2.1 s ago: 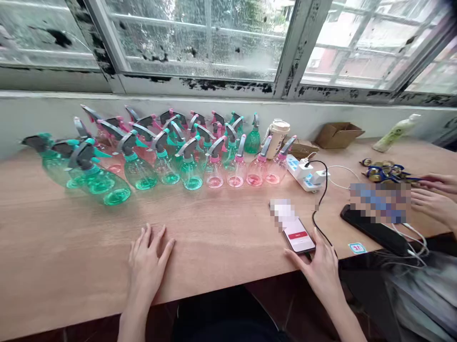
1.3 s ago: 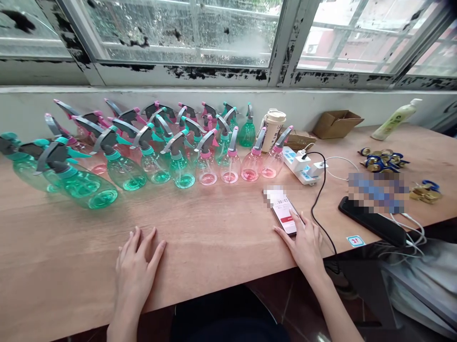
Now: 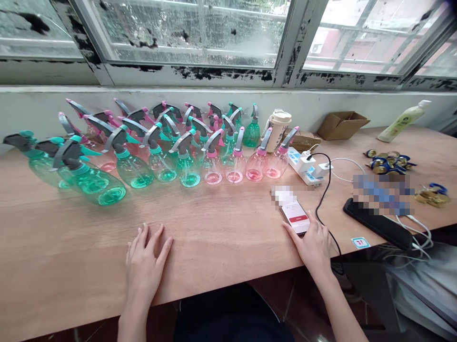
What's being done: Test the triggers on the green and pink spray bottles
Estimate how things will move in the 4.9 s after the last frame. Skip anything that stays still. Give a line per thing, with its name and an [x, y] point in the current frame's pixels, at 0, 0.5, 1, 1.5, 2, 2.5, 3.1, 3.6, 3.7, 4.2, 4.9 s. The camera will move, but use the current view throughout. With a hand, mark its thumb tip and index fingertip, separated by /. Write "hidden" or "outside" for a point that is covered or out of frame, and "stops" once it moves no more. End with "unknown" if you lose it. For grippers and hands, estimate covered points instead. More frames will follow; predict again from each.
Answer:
green spray bottle: [99, 181] [99, 181] [99, 181] [94, 188] [155, 233] [226, 229] [224, 211] [219, 210] [219, 211] [216, 211] [212, 213]
left hand: [167, 238]/[162, 228] [169, 252]/[166, 237] [139, 256]/[144, 240] [111, 189]/[72, 188] [168, 238]/[133, 228] unknown
right hand: [286, 225]/[310, 211] [229, 242]/[230, 226] [217, 243]/[222, 223] [218, 245]/[223, 227] [140, 268]/[170, 206] [220, 215]/[211, 195] [208, 192]/[206, 183] [205, 192]/[211, 188] [205, 190]/[211, 190] [210, 194]/[205, 180] [202, 194]/[199, 183]

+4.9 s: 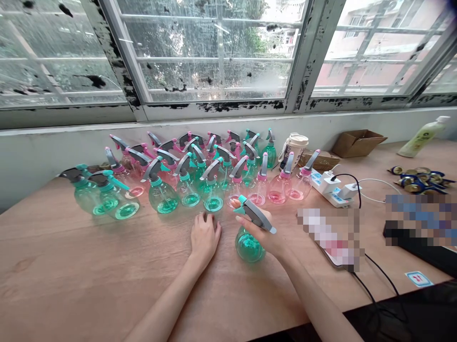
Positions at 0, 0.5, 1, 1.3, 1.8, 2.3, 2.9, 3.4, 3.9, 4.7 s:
green spray bottle: [251, 240] [250, 241] [248, 240] [248, 242] [249, 240] [249, 241] [247, 240] [166, 278] [103, 252] [127, 215]
left hand: [215, 223]/[214, 219] [216, 223]/[214, 218] [216, 223]/[214, 218] [216, 222]/[214, 219] [216, 222]/[214, 218] [216, 223]/[214, 218] [218, 226]/[216, 218] [192, 277]/[179, 247] [121, 252]/[90, 246] [115, 212]/[113, 210]
right hand: [238, 219]/[233, 208] [234, 218]/[237, 218] [238, 217]/[234, 210] [232, 218]/[236, 218] [236, 218]/[232, 204] [235, 216]/[234, 215] [235, 220]/[235, 202] [141, 260]/[157, 224] [153, 231]/[163, 217] [136, 224]/[152, 208]

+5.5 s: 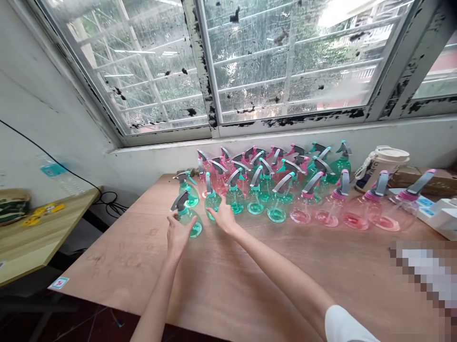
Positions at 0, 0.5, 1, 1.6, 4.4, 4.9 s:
green spray bottle: [189, 219] [221, 243] [285, 261] [301, 263] [281, 232] [294, 243]
left hand: [195, 215]/[178, 211] [232, 242]/[211, 235] unknown
right hand: [208, 210]/[220, 195] [236, 250]/[243, 218] [273, 241]/[282, 221] [300, 243]/[294, 221] [278, 231]/[268, 206] [288, 229]/[278, 211]

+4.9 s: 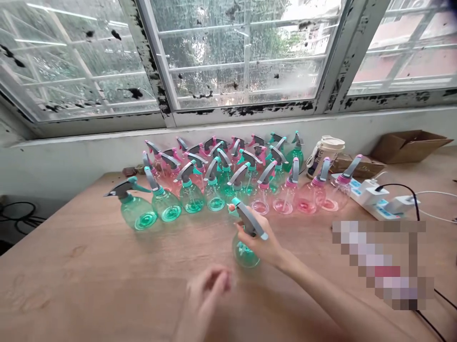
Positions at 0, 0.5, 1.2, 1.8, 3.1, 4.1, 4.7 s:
left hand: [223, 263]/[228, 274] [227, 232]/[234, 230] [259, 265]/[246, 228] [253, 264]/[242, 224] [256, 267]/[243, 229] stops
right hand: [240, 230]/[230, 211] [242, 229]/[233, 211] [239, 229]/[234, 213] [232, 216]/[231, 210] [236, 217]/[233, 214] stops

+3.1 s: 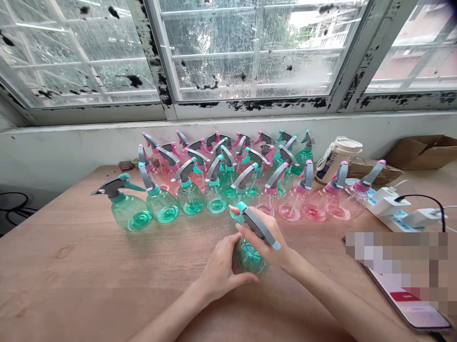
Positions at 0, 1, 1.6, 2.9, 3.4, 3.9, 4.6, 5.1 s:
green spray bottle: [251, 252] [252, 252] [251, 252] hidden [93, 228] [95, 220] stops
green spray bottle: [131, 210] [131, 210] [131, 210] [131, 210] [131, 210] [131, 210] [133, 216] [152, 254]
right hand: [241, 227]/[237, 222] [240, 227]/[237, 223] [240, 228]/[236, 221] [216, 291]/[212, 233] [215, 282]/[214, 274] [215, 285]/[214, 279] [215, 285]/[213, 279] [210, 284]/[209, 252]

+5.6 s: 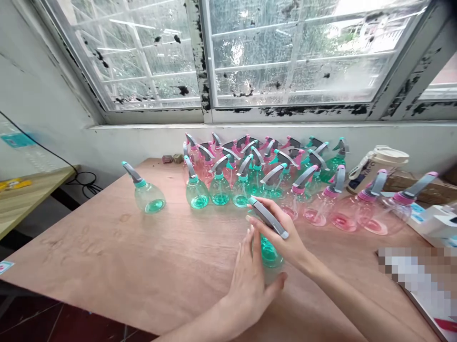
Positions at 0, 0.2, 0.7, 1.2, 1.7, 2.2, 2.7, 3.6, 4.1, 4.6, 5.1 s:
green spray bottle: [270, 251] [273, 241] [276, 235] [277, 235] [275, 234] [274, 234] [275, 237] [274, 236] [272, 235] [273, 236] [275, 240]
left hand: [281, 275]/[261, 229] [275, 263]/[267, 227] [256, 235]/[259, 228] [239, 223]/[239, 218] [245, 230]/[241, 214] [245, 230]/[242, 214] [246, 231]/[242, 216] [246, 232]/[243, 215] [246, 231]/[243, 215] [244, 228]/[243, 215] [203, 197]/[182, 185]
right hand: [249, 220]/[249, 206] [264, 213]/[260, 209] [267, 216]/[263, 206] [269, 208]/[270, 219] [267, 214]/[263, 205] [265, 214]/[261, 209] [265, 213]/[268, 220] [266, 214]/[264, 217] [266, 214]/[260, 209] [264, 217]/[260, 208] [269, 253]/[278, 222]

